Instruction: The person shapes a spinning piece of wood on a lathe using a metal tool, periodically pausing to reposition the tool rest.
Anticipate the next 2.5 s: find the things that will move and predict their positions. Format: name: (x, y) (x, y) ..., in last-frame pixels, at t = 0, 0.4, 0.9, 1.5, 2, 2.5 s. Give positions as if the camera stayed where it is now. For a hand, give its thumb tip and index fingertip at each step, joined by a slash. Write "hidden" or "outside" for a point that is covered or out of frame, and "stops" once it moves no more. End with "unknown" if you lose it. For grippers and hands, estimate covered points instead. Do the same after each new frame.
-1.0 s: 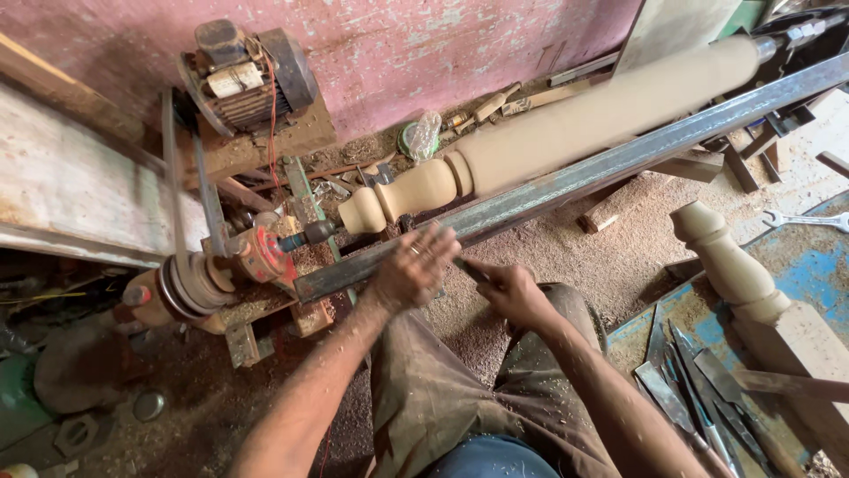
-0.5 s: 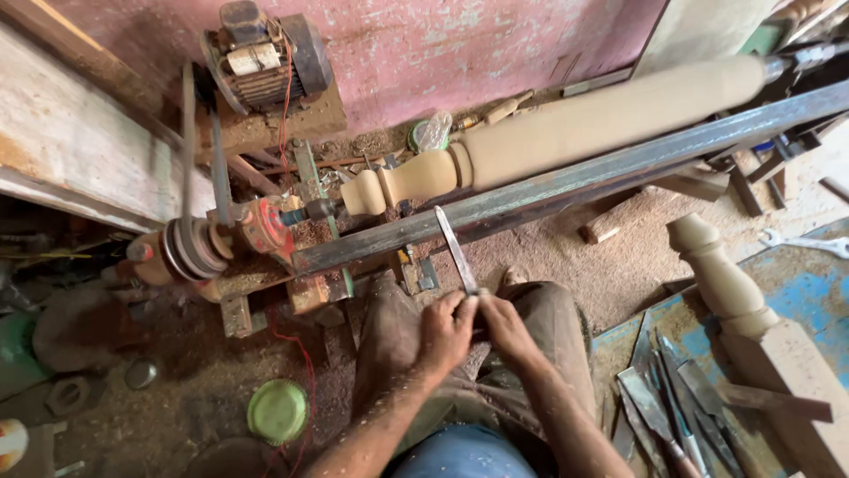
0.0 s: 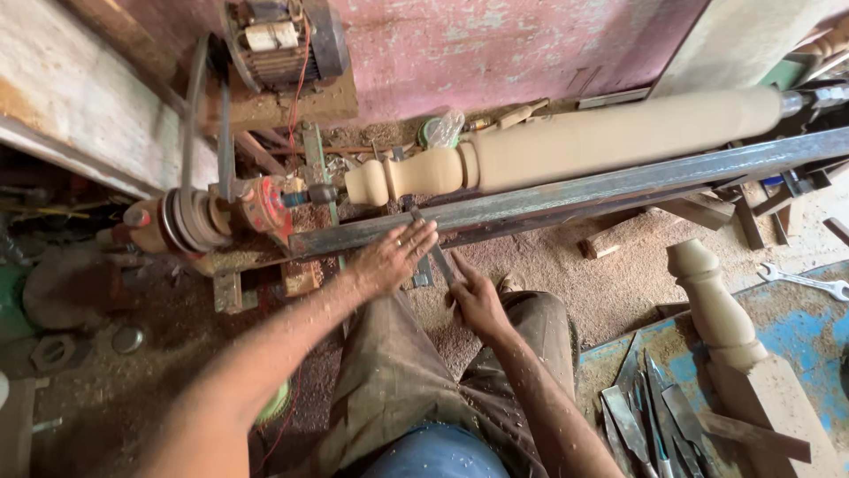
flat metal turning chisel: (439, 258) (431, 254) (425, 254) (416, 251) stops
left hand: (399, 256)/(434, 237) (400, 244)/(424, 232) (401, 242)/(421, 229) (403, 239)/(420, 224) stops
right hand: (457, 285)/(460, 255) (440, 278)/(441, 247) (432, 280)/(434, 254) (410, 285)/(426, 257) stops

